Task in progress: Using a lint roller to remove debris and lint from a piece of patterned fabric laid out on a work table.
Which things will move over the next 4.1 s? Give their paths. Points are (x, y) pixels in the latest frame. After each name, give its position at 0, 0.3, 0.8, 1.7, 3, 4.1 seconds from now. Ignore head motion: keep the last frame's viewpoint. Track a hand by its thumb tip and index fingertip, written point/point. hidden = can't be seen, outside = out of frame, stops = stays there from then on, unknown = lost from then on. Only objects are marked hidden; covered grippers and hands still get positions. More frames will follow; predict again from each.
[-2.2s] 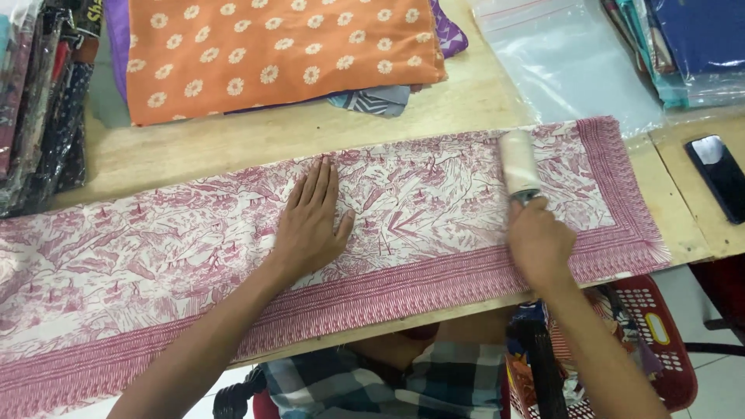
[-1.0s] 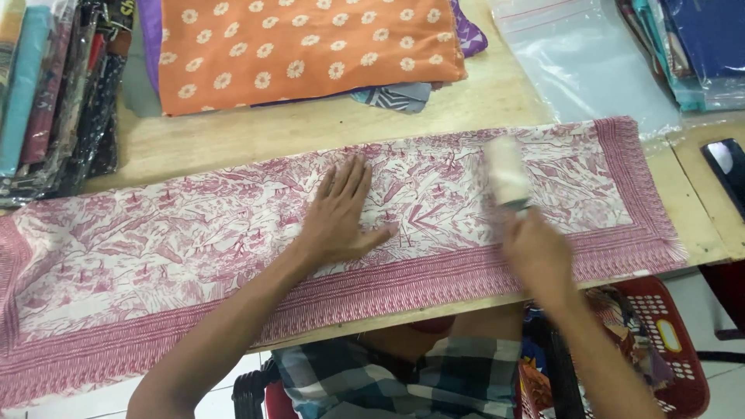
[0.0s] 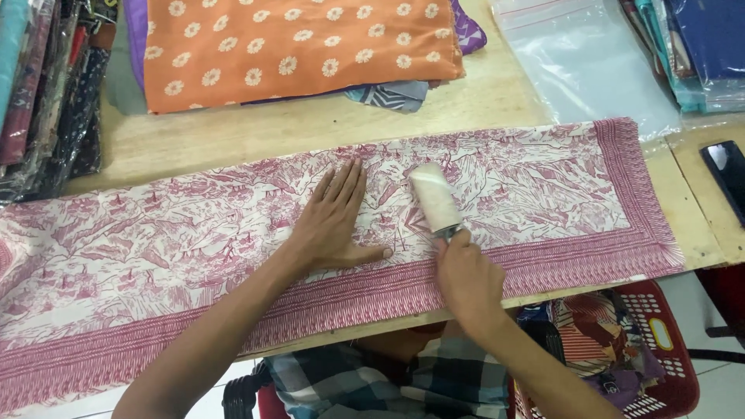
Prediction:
white lint roller: (436, 203) (482, 192) (542, 181) (628, 168) (433, 222) (599, 199)
left hand: (397, 257)/(366, 176) (397, 256)/(366, 176) (393, 243)/(366, 173) (389, 243)/(365, 171) (395, 258)/(391, 189) (394, 254)/(397, 193)
right hand: (436, 245)/(455, 254) (476, 236)/(498, 242) (540, 220)/(557, 233) (616, 202)/(629, 218) (431, 264)/(451, 277) (593, 233)/(609, 252)

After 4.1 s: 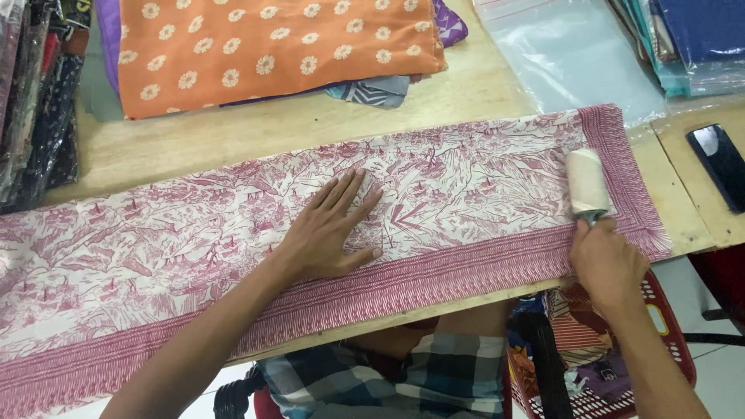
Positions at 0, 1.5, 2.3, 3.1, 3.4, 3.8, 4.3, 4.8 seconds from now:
white lint roller: (588, 187) (451, 229) (410, 243) (515, 212) (529, 209) (546, 206) (601, 204) (628, 202)
left hand: (381, 251)/(382, 189) (391, 266)/(377, 189) (391, 281)/(380, 193) stops
right hand: (582, 221)/(599, 239) (458, 267)/(469, 278) (413, 287)/(436, 298) (508, 253)/(530, 266) (528, 249)/(547, 264) (544, 244)/(561, 261) (595, 239)/(612, 258) (621, 236)/(640, 252)

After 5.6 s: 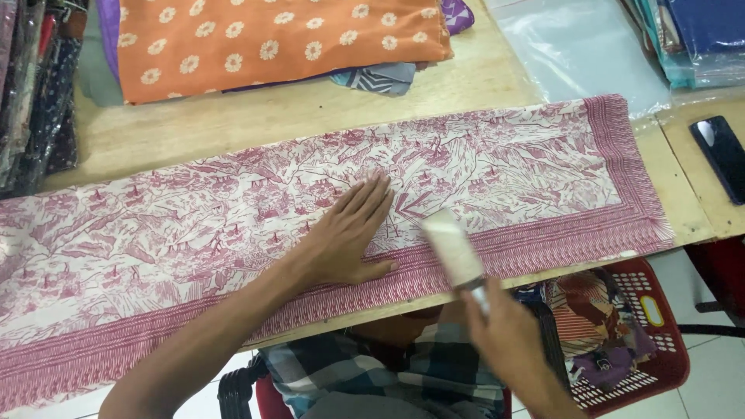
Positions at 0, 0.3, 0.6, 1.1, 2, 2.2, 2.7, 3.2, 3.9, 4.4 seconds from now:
white lint roller: (455, 253) (437, 261) (465, 251) (570, 225) (641, 216) (531, 232) (427, 269) (525, 228) (637, 214) (675, 215)
left hand: (402, 266)/(396, 190) (407, 283)/(407, 203) stops
right hand: (470, 295)/(479, 298) (441, 305)/(458, 304) (469, 292)/(484, 295) (568, 263)/(582, 276) (628, 252)/(637, 272) (532, 274)/(541, 284) (438, 312)/(455, 311) (530, 268)/(539, 280) (631, 249)/(646, 266) (665, 248)/(677, 265)

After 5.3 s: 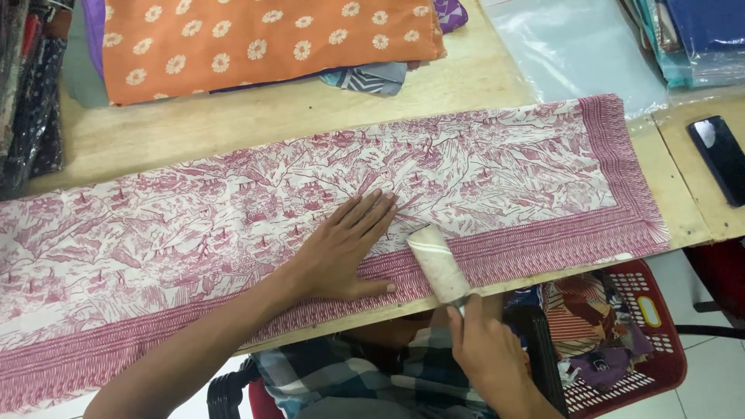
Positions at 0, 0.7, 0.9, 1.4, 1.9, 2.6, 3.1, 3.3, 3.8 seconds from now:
white lint roller: (441, 270) (521, 236) (545, 229) (613, 221) (649, 221) (448, 277) (428, 280) (464, 263) (562, 234)
left hand: (398, 288)/(397, 206) (397, 287)/(396, 207) (397, 288)/(396, 206) (397, 287)/(397, 206) (397, 288)/(396, 207) (398, 305)/(402, 211) (398, 309)/(404, 214) (400, 306)/(404, 214) (398, 304)/(412, 224)
right hand: (451, 313)/(469, 306) (524, 278)/(537, 289) (548, 270)/(566, 279) (608, 259)/(626, 275) (640, 257)/(659, 275) (463, 322)/(478, 317) (437, 325)/(457, 327) (468, 308)/(483, 310) (561, 274)/(573, 287)

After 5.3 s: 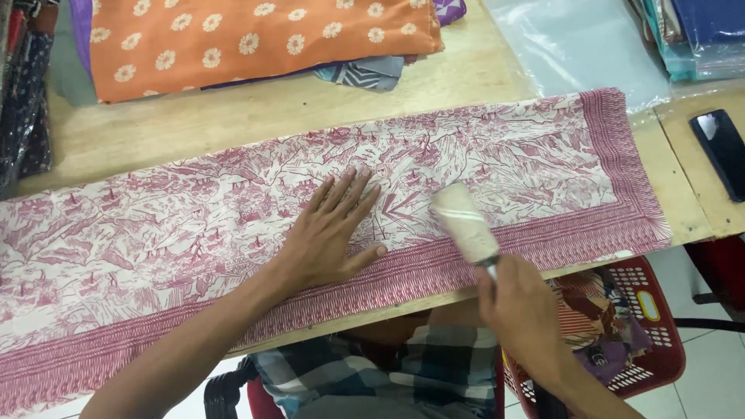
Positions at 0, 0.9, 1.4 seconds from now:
white lint roller: (467, 228) (541, 187) (630, 171)
right hand: (482, 272)/(491, 276) (537, 224)/(560, 241) (625, 203)/(644, 222)

